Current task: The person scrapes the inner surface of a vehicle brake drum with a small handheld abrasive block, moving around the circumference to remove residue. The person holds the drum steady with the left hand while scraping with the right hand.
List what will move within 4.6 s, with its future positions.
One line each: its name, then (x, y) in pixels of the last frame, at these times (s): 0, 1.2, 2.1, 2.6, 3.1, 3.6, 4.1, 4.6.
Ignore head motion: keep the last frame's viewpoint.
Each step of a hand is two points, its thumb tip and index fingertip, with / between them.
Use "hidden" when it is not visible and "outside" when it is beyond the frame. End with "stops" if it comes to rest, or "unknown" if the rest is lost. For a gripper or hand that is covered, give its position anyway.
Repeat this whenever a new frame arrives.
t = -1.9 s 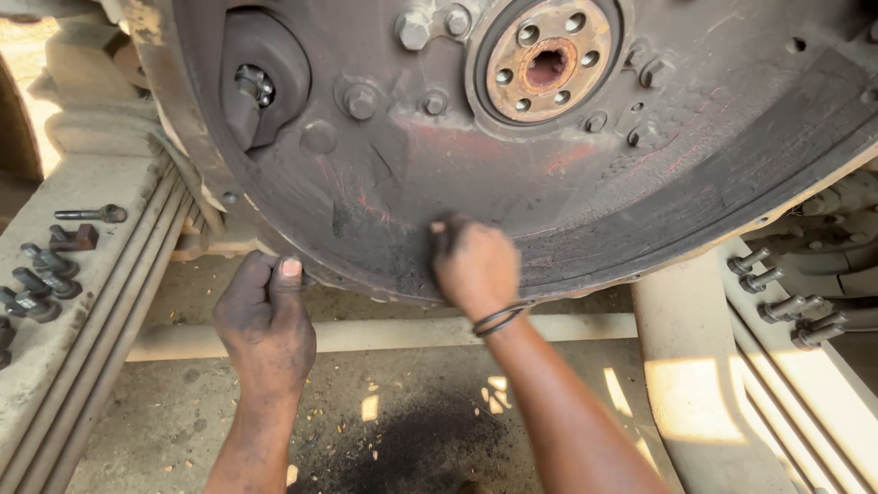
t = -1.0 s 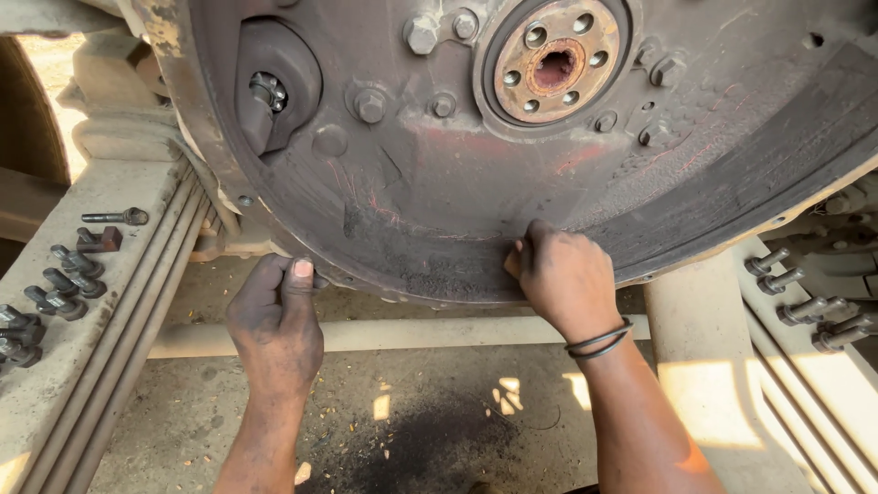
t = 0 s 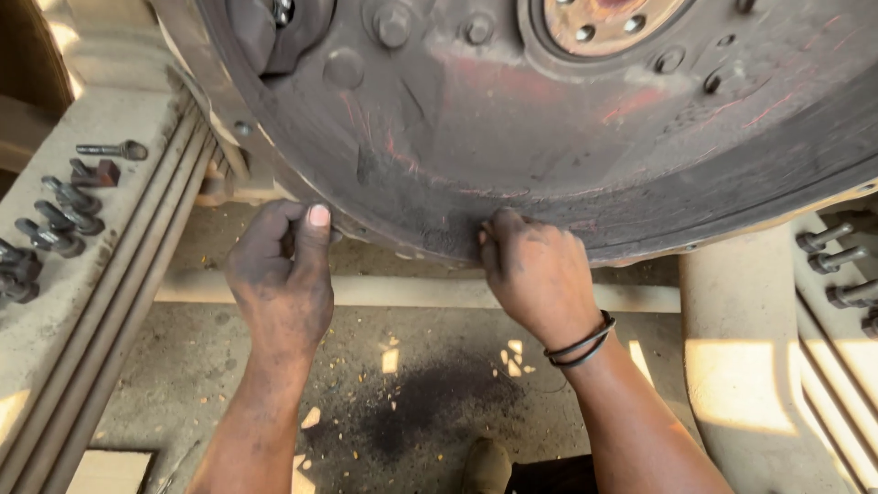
left hand: (322, 209)/(325, 223) (323, 229)/(316, 223) (326, 229)/(320, 224) stops
right hand: (488, 232)/(501, 238) (504, 184)/(507, 187) (528, 191)/(533, 207) (547, 202)/(560, 219) (533, 200)/(545, 217) (480, 208)/(493, 223) (448, 189)/(460, 212) (527, 204)/(538, 217)

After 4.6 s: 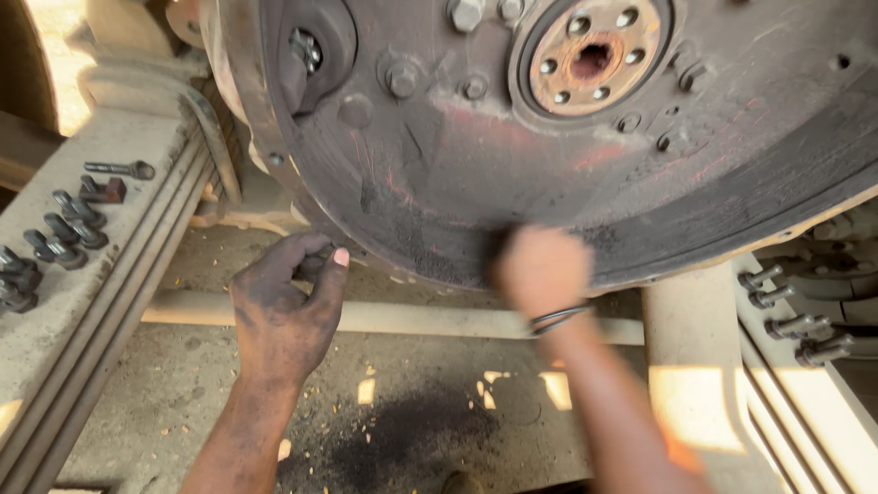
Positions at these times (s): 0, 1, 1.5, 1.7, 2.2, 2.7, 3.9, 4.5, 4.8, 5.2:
small brown abrasive block: hidden (565, 233) hidden hidden hidden hidden (448, 228) (476, 259) (484, 258) (469, 275)
right hand: (518, 241)/(528, 254) (571, 221)/(580, 243) (517, 224)/(535, 245) (571, 228)/(578, 240) (565, 215)/(572, 230) (479, 237)/(494, 253) (449, 223)/(450, 230) (485, 260)/(491, 266) (490, 257)/(502, 271) (480, 264)/(485, 284)

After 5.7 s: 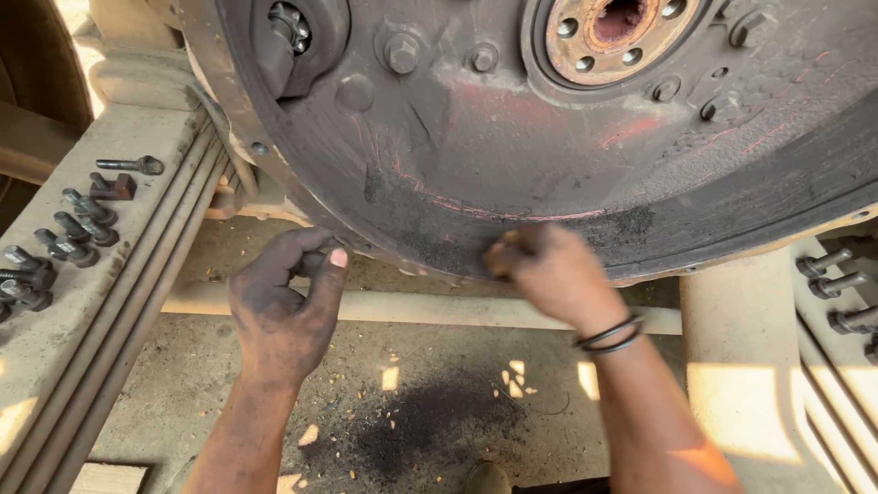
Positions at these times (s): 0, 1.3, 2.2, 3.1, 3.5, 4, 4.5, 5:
small brown abrasive block: (498, 255) (462, 246) (489, 242) (505, 252) (467, 247) (467, 246) (586, 249) (530, 258)
right hand: (497, 246)/(499, 267) (473, 243)/(479, 258) (485, 246)/(494, 260) (506, 248)/(510, 256) (478, 248)/(478, 257) (476, 249)/(473, 251) (606, 245)/(591, 253) (518, 256)/(516, 261)

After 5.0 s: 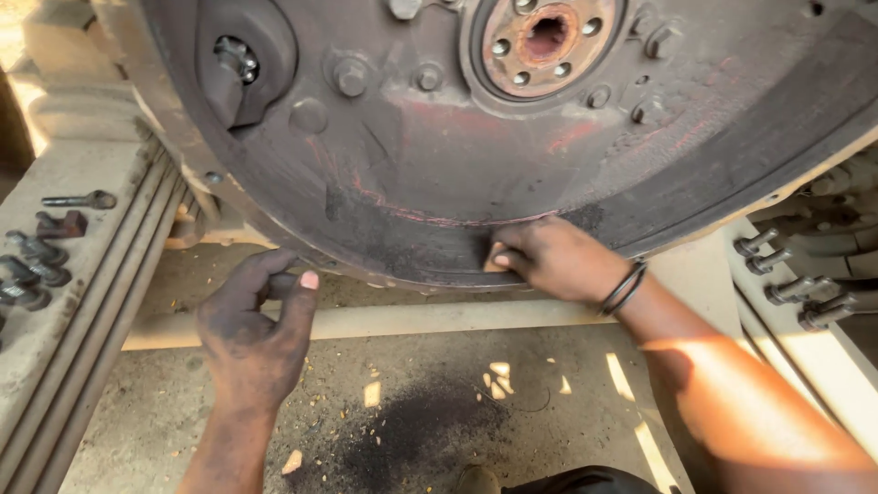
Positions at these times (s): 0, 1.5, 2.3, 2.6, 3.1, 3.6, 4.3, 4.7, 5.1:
small brown abrasive block: (495, 258) (374, 204) (394, 224) (404, 223) (435, 215) (431, 243) (437, 252) (417, 235) (420, 217)
right hand: (484, 257)/(483, 261) (388, 208)/(387, 210) (401, 226)/(397, 226) (409, 219)/(402, 218) (440, 228)/(442, 228) (440, 250)/(441, 254) (444, 248)/(449, 256) (420, 228)/(424, 240) (427, 227)/(424, 229)

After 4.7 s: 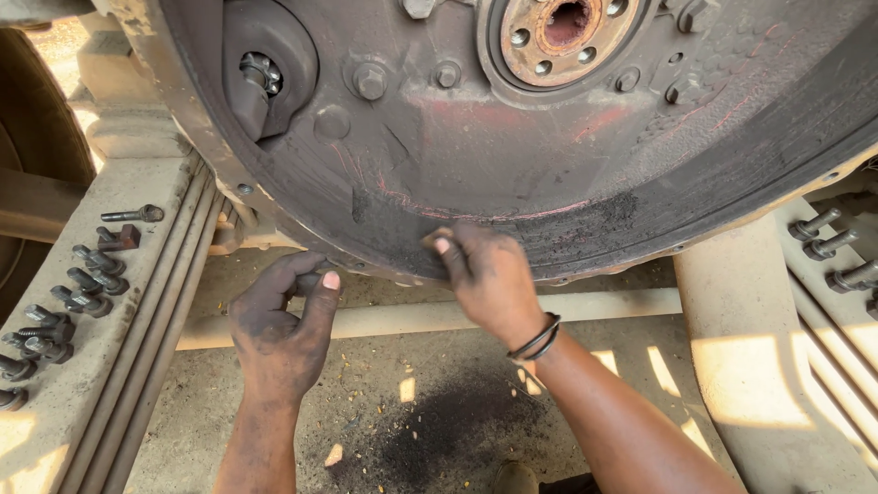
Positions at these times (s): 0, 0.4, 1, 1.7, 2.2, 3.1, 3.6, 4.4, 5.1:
small brown abrasive block: (435, 240) (437, 222) (425, 214) (400, 236) (470, 238) hidden hidden hidden hidden
right hand: (438, 233)/(443, 244) (444, 232)/(443, 234) (422, 210)/(414, 205) (416, 244)/(411, 247) (480, 249)/(476, 252) (587, 211)/(600, 219) (538, 216)/(560, 230) (642, 173)/(649, 189) (684, 133)/(704, 169)

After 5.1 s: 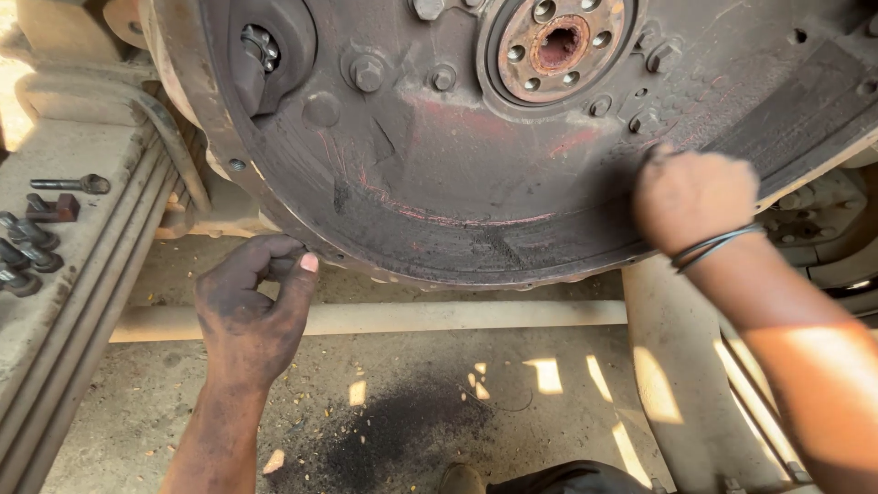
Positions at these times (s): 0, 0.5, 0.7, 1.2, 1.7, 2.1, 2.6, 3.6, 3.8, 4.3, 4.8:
left hand: (310, 258)/(304, 251) (314, 261)/(298, 235) (308, 258)/(293, 235) (311, 261)/(297, 238) (309, 258)/(295, 239) (304, 253)/(293, 242) (303, 251)/(292, 242) (306, 254)/(291, 238) (304, 252)/(290, 241) (305, 261)/(291, 239) (316, 257)/(301, 241)
right hand: (655, 154)/(668, 189) (573, 196)/(582, 227) (618, 198)/(625, 209) (564, 207)/(570, 222) (568, 224)/(574, 229) (556, 221)/(562, 226) (534, 213)/(538, 222) (502, 233)/(510, 237) (584, 205)/(591, 215) (541, 224)/(548, 230) (509, 237)/(512, 241)

